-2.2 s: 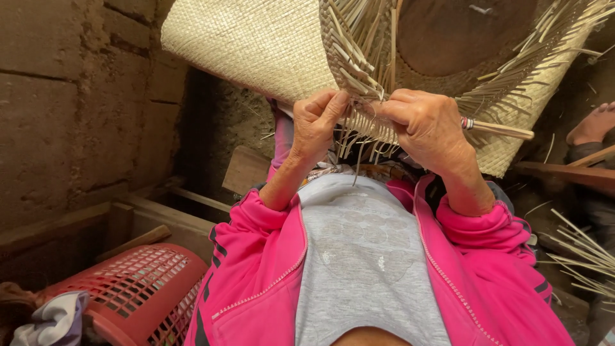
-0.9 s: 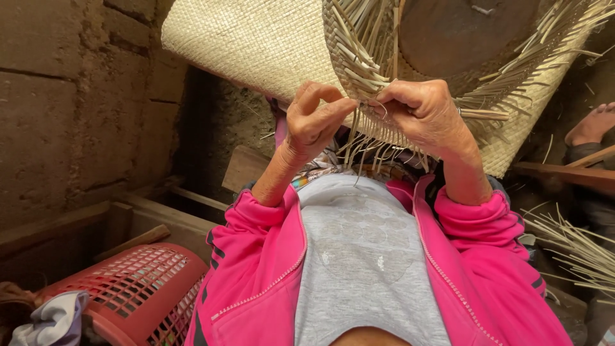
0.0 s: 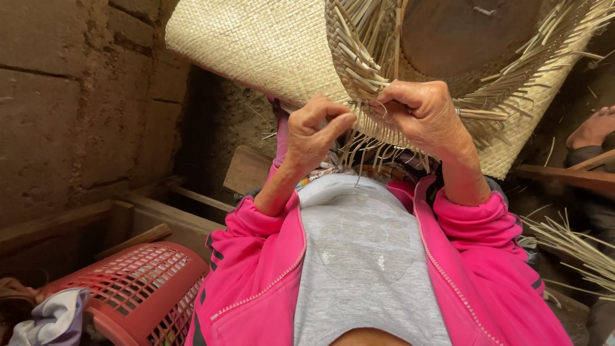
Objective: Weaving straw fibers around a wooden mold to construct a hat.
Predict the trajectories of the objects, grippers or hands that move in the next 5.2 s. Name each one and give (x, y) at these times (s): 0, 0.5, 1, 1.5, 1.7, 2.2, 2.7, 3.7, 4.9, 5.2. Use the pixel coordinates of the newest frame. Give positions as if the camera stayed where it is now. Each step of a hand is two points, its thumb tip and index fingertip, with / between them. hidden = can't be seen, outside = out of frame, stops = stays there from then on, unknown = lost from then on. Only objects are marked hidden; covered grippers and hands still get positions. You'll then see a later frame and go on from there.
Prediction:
wooden-handled weaving tool: (470, 113) (470, 113) (478, 116) (482, 134) (476, 138) (501, 158) (495, 147) (481, 123) (487, 102) (477, 115)
left hand: (355, 116)/(353, 115) (356, 105)/(351, 101) (366, 112)/(358, 108) (342, 97)/(347, 92) (367, 105)/(361, 96) (359, 104)/(353, 104) (370, 95)/(366, 100) (362, 91)/(369, 99) (354, 105)/(357, 112) (361, 108)/(364, 109)
right hand: (373, 105)/(375, 109) (375, 106)/(378, 110) (380, 106)/(376, 110) (400, 115)/(373, 107) (396, 115)/(370, 108) (429, 125)/(403, 112) (418, 137)/(398, 127) (396, 110)/(374, 118) (395, 100)/(384, 118) (388, 104)/(378, 116)

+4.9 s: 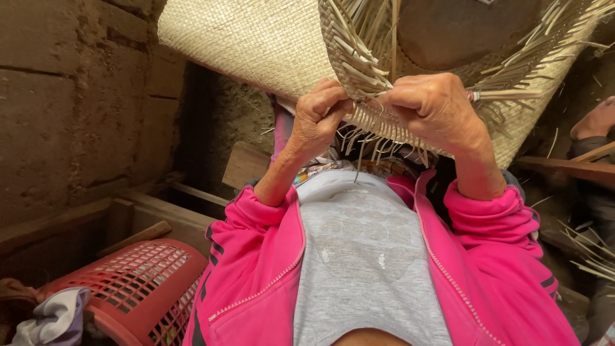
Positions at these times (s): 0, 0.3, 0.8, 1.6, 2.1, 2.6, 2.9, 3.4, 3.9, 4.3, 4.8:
wooden-handled weaving tool: (488, 95) (478, 109) (470, 108) (471, 107) (473, 106) (483, 110) (493, 123) (500, 147) (496, 140) (492, 134) (502, 139)
left hand: (352, 99)/(354, 106) (359, 102)/(362, 104) (351, 107)/(357, 103) (354, 106)/(349, 101) (357, 105)/(351, 102) (358, 109)/(352, 108) (331, 89)/(330, 78) (367, 97)/(360, 94) (366, 96)/(358, 101) (357, 93)/(362, 97) (356, 98)/(359, 105)
right hand: (394, 94)/(382, 112) (387, 98)/(377, 110) (376, 101)/(373, 106) (374, 104)/(375, 105) (372, 105)/(379, 109) (387, 104)/(376, 107) (402, 110)/(374, 103) (424, 116)/(391, 102) (428, 121)/(407, 107) (401, 114)/(380, 111) (401, 116)/(375, 109)

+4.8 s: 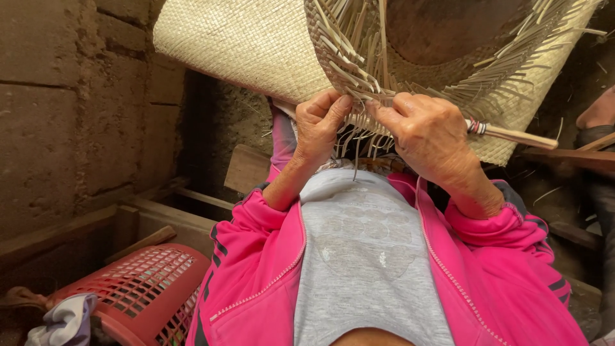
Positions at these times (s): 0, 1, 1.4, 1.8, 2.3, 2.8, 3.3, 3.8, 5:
wooden-handled weaving tool: (499, 132) (493, 110) (484, 110) (478, 98) (473, 99) (473, 97) (473, 98) (477, 99) (491, 120)
left hand: (350, 97)/(354, 104) (347, 91)/(351, 107) (350, 95)/(351, 110) (356, 103)/(358, 103) (348, 109)/(355, 102) (358, 139)/(362, 138) (353, 111)/(347, 107) (358, 109)/(345, 102) (342, 90)/(345, 100)
right hand: (396, 113)/(370, 107) (385, 107)/(378, 118) (382, 103)/(375, 116) (380, 100)/(373, 111) (374, 103)/(372, 108) (374, 102)/(371, 107) (375, 105)/(372, 108) (376, 107)/(375, 108) (403, 108)/(366, 104)

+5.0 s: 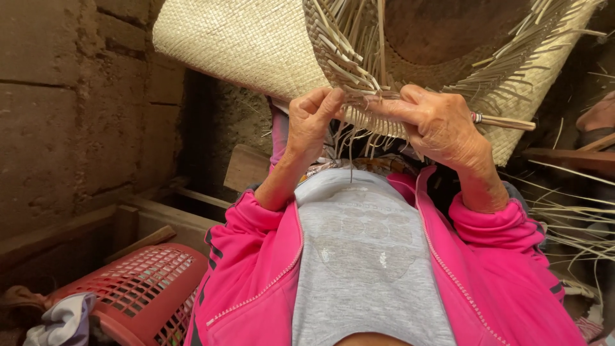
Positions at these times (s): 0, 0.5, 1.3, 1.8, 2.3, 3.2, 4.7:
straw hat on wooden mold: (423, 52) (425, 49) (427, 46) (437, 51) (432, 64) (416, 70) (392, 68)
wooden-handled weaving tool: (491, 120) (501, 137) (526, 59) (505, 76) hidden hidden hidden
left hand: (341, 89)/(344, 100) (362, 96)/(356, 97) (377, 102)/(375, 91) (328, 106)/(344, 75) (366, 44)/(367, 26) (324, 37)/(314, 13) (281, 22)/(297, 26)
right hand: (403, 108)/(366, 104) (422, 114)/(388, 100) outside/(491, 22) outside/(489, 4) outside/(499, 15) outside/(490, 23) (449, 123)/(438, 116)

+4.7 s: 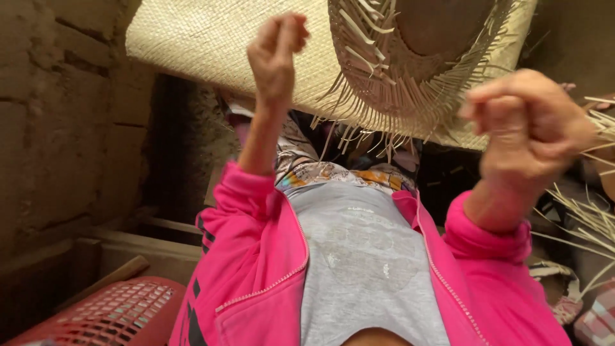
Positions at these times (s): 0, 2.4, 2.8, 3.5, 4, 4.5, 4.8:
straw hat on wooden mold: (425, 46) hidden (415, 65) (441, 30) (429, 38) stops
folded woven straw mat: (307, 62) (279, 75) (256, 64) (271, 28) stops
left hand: (292, 22)/(306, 27) (333, 105)/(320, 109) (328, 123)/(321, 123) (284, 37)/(291, 33) (289, 57)/(289, 58) (298, 63)/(299, 64) (301, 70)/(298, 71)

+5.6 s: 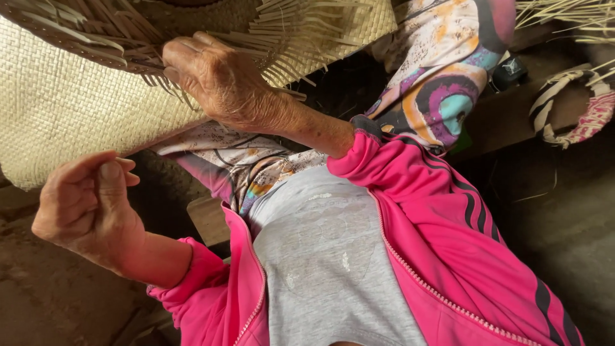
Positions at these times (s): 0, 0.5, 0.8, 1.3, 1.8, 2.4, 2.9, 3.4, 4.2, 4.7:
straw hat on wooden mold: (183, 27) (184, 20) (187, 21) (172, 21) (194, 40) (151, 18) (141, 26) (142, 15) (139, 6) (135, 7)
wooden-handled weaving tool: hidden hidden hidden hidden (241, 46) (281, 70) (290, 75) (284, 65) (258, 58) (250, 63)
left hand: (108, 154)/(109, 158) (109, 156)/(111, 158) (116, 150)/(118, 152) (111, 140)/(115, 141) (120, 123)/(113, 112) (154, 125)/(157, 113) (134, 108)/(149, 109) (131, 101)/(149, 102) (134, 97)/(150, 105) (122, 104)/(150, 112)
right hand: (166, 73)/(185, 78) (171, 69)/(189, 72) (172, 69)/(191, 72) (160, 74)/(170, 74) (245, 56)/(220, 45) (198, 114)/(159, 114) (200, 102)/(175, 111) (197, 97)/(172, 105) (184, 99)/(169, 108) (180, 98)/(157, 112)

